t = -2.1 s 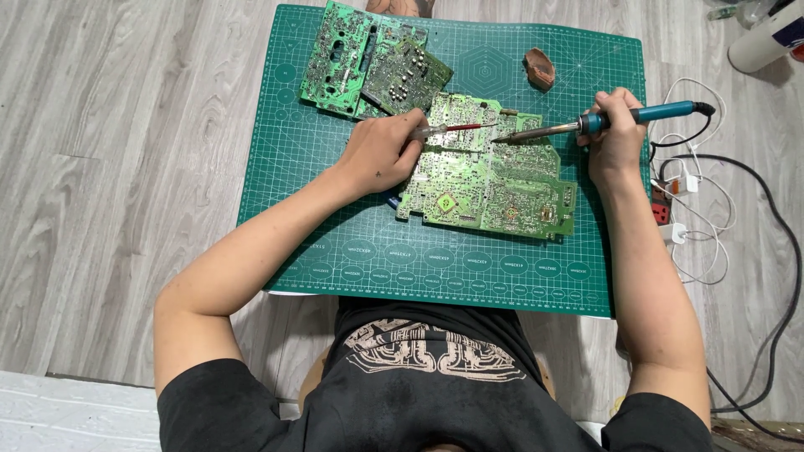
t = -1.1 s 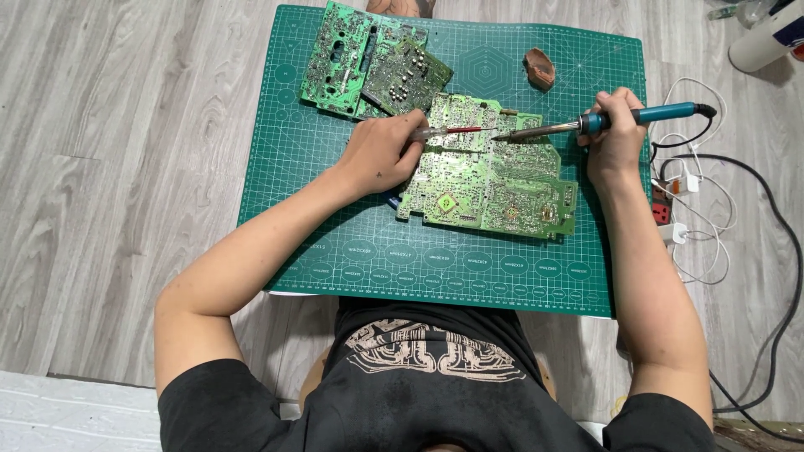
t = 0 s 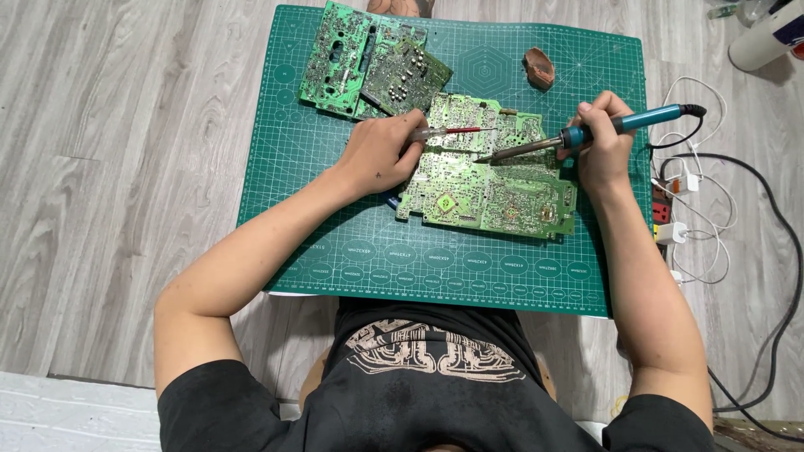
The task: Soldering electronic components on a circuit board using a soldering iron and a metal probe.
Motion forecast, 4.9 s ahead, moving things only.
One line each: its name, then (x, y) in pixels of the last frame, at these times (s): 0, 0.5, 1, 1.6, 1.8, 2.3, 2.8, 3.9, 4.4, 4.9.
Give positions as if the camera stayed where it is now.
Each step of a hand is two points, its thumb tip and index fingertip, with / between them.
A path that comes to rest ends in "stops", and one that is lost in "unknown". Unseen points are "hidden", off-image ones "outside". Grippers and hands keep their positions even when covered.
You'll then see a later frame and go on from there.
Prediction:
left hand: (416, 141)/(417, 136) (416, 141)/(417, 137) (416, 141)/(418, 137) (416, 142)/(418, 138) (417, 142)/(418, 137) (416, 142)/(419, 136) (417, 143)/(422, 130) (414, 143)/(426, 116) stops

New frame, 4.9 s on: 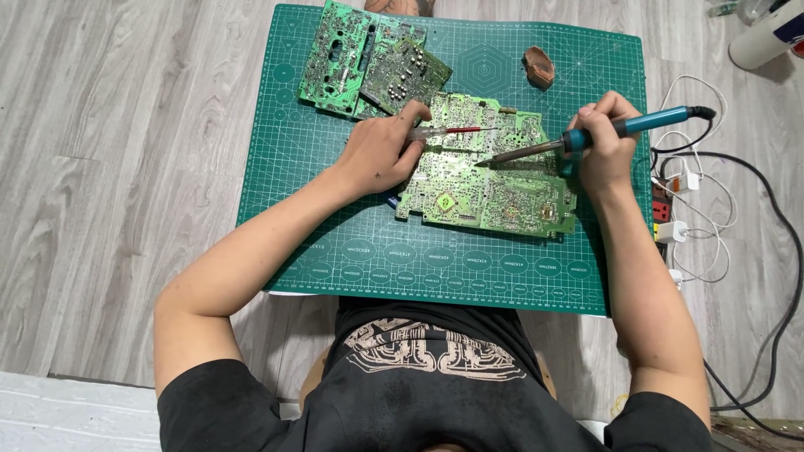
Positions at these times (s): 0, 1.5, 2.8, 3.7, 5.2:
left hand: (415, 140)/(425, 119) (417, 141)/(425, 124) (417, 142)/(423, 129) (419, 142)/(424, 129) (418, 143)/(419, 134)
right hand: (584, 108)/(593, 130) (567, 113)/(581, 131) (572, 110)/(585, 129) (568, 112)/(582, 131) (566, 112)/(579, 131)

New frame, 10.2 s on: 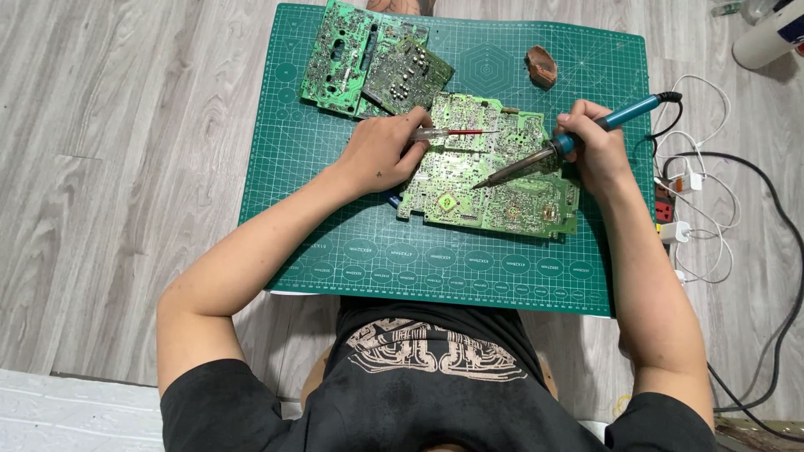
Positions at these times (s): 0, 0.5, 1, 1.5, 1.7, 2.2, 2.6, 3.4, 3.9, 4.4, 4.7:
right hand: (560, 115)/(574, 134) (562, 115)/(574, 135) (560, 116)/(574, 137) (561, 117)/(577, 137) (561, 119)/(577, 138) (564, 118)/(580, 135) (564, 115)/(580, 132) (566, 111)/(581, 132) stops

